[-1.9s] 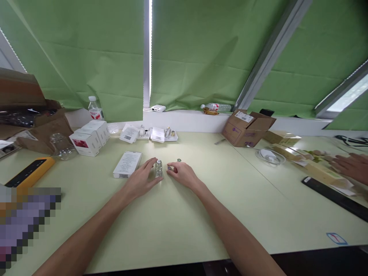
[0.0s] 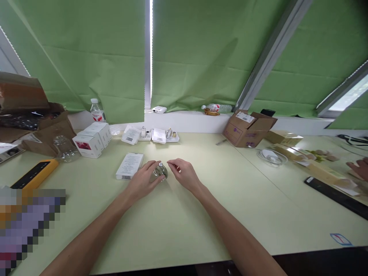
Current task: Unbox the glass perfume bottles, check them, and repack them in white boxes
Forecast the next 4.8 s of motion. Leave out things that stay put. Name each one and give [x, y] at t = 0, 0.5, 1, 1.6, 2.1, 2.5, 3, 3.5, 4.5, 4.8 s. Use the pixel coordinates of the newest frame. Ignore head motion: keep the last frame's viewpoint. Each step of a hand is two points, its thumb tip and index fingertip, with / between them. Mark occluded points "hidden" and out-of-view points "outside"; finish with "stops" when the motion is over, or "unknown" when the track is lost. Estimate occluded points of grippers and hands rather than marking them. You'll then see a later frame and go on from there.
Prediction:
small perfume spray pump: [173, 164] [171, 159] [164, 161] [162, 163] stops
right hand: [171, 165]/[167, 164] [173, 161]/[169, 158] [168, 163]/[165, 161] [165, 165]/[162, 163] stops

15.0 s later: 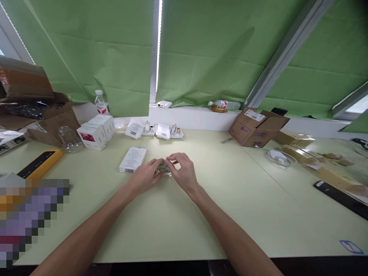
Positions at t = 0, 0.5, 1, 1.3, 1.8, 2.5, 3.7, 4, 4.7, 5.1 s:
small silver perfume cap: hidden hidden hidden hidden hidden hidden [175, 153] [172, 154] [169, 157] [168, 158]
right hand: [169, 161]/[167, 162] [169, 161]/[167, 164] [169, 161]/[167, 161] [169, 161]/[167, 160] [178, 155]/[172, 156] [179, 164]/[179, 155] [179, 153]/[178, 148] [176, 155]/[174, 149] [170, 160]/[167, 155] [169, 161]/[166, 157]

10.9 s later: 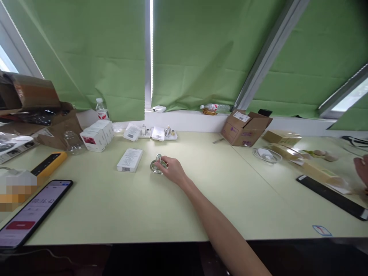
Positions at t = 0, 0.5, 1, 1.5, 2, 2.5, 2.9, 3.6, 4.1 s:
round glass perfume bottle: [158, 166] [157, 166] [158, 166] [163, 158] [169, 151] [171, 149] [168, 148] [167, 147] [163, 150]
small silver perfume cap: [159, 157] [159, 158] [159, 157] [166, 151] [174, 145] [177, 143] [177, 145] [178, 145] [174, 149]
flat white perfume box: [130, 159] [133, 159] [139, 153] [146, 154] [149, 153] [151, 155] [154, 156] [158, 154] [158, 155]
right hand: [157, 164]/[159, 165] [157, 165]/[160, 166] [158, 167]/[162, 168] [164, 159]/[166, 157] [170, 153]/[172, 150] [172, 151]/[174, 148] [171, 153]/[173, 150] [171, 152]/[171, 146] [168, 155]/[168, 147]

